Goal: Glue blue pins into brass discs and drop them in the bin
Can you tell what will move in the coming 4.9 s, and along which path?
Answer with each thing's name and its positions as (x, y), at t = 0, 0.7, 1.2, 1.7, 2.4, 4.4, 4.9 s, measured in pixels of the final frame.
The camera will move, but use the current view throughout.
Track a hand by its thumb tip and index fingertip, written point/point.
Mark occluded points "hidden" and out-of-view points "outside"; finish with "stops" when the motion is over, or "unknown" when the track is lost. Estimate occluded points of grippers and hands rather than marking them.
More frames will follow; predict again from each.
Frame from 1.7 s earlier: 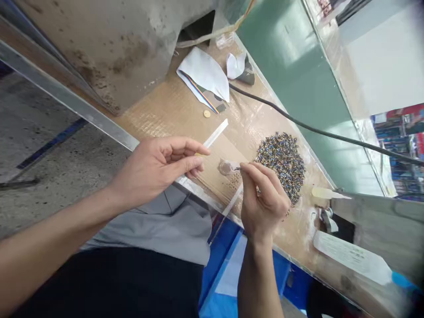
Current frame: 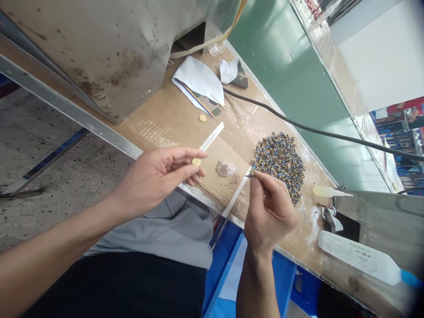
brass disc: (197, 162) (217, 189) (216, 192) (217, 193) (221, 200) hidden hidden
small blue pin: (250, 175) (225, 191) (222, 194) (221, 196) (221, 205) hidden hidden
left hand: (204, 166)/(209, 156) (220, 194)/(234, 181) (221, 197)/(236, 182) (219, 197)/(230, 182) (216, 200)/(230, 206) (227, 267)/(216, 240) (225, 258)/(215, 239)
right hand: (254, 179)/(253, 173) (232, 193)/(231, 187) (230, 196)/(228, 189) (233, 203)/(228, 195) (229, 216)/(225, 212) (243, 231)/(240, 233) (239, 228)/(236, 229)

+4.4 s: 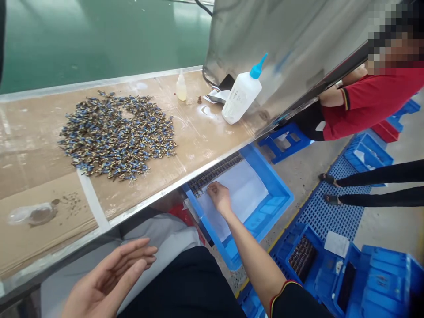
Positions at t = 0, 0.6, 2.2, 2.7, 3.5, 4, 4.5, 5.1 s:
left hand: (145, 262)/(146, 245) (136, 260)/(143, 247) unknown

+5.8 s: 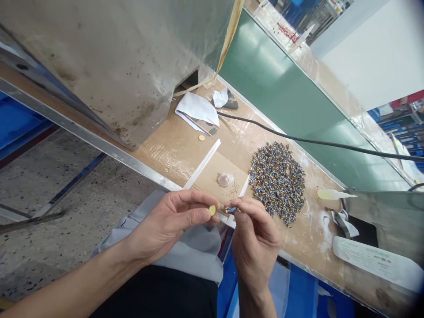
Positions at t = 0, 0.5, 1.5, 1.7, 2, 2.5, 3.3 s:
brass disc: (212, 210) (219, 211) (220, 214) (222, 211) (223, 209) (224, 211) (243, 230)
small blue pin: (231, 210) (226, 214) (224, 216) (224, 215) (222, 215) (225, 216) (242, 236)
left hand: (217, 212)/(218, 204) (224, 220)/(220, 205) (222, 219)/(227, 210) (224, 215)/(228, 212) (223, 212)/(222, 209) (226, 215)/(222, 198) (243, 233)/(233, 213)
right hand: (237, 211)/(234, 208) (232, 216)/(231, 213) (234, 221)/(230, 219) (230, 225)/(229, 222) (223, 231)/(223, 227) (224, 231)/(227, 227) (249, 241)/(255, 238)

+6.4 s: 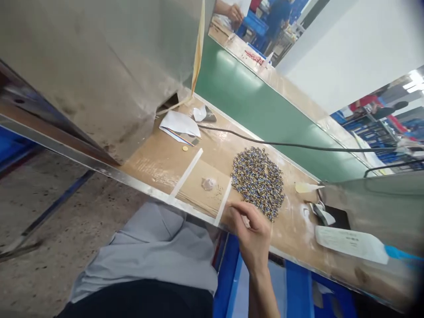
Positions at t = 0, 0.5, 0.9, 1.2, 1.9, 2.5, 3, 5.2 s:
brass disc: hidden hidden (161, 213) (160, 212) (165, 211) (190, 206) (192, 210) hidden
small blue pin: hidden (213, 182) (210, 182) (215, 181) (218, 183) (204, 205) (199, 209) hidden
right hand: (234, 207)/(229, 205) (221, 184)/(215, 180) (218, 183)/(212, 179) (222, 182)/(217, 178) (224, 184)/(219, 181) (210, 208)/(207, 203) (207, 213)/(201, 207) (209, 216)/(207, 203)

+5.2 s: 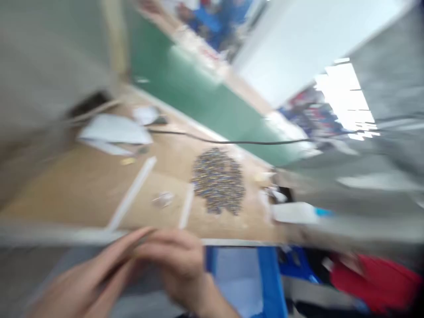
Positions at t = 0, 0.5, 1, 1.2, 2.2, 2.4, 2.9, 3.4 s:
brass disc: hidden hidden (177, 234) (165, 246) hidden hidden hidden hidden

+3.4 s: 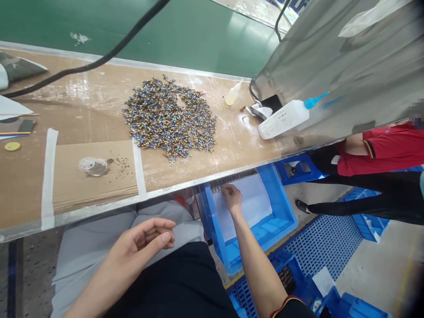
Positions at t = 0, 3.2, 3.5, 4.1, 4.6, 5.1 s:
brass disc: hidden outside outside (20, 233) (28, 234) (30, 233)
small blue pin: hidden hidden (130, 175) (69, 172) (68, 175) (72, 171)
left hand: (174, 230)/(175, 228) outside outside/(20, 229) (10, 238)/(34, 221) (20, 238)/(42, 222) (21, 237)/(46, 219)
right hand: (222, 185)/(224, 187) (144, 173)/(143, 174) (135, 172)/(132, 172) (81, 166)/(65, 170) (77, 168)/(62, 172) (82, 165)/(66, 166)

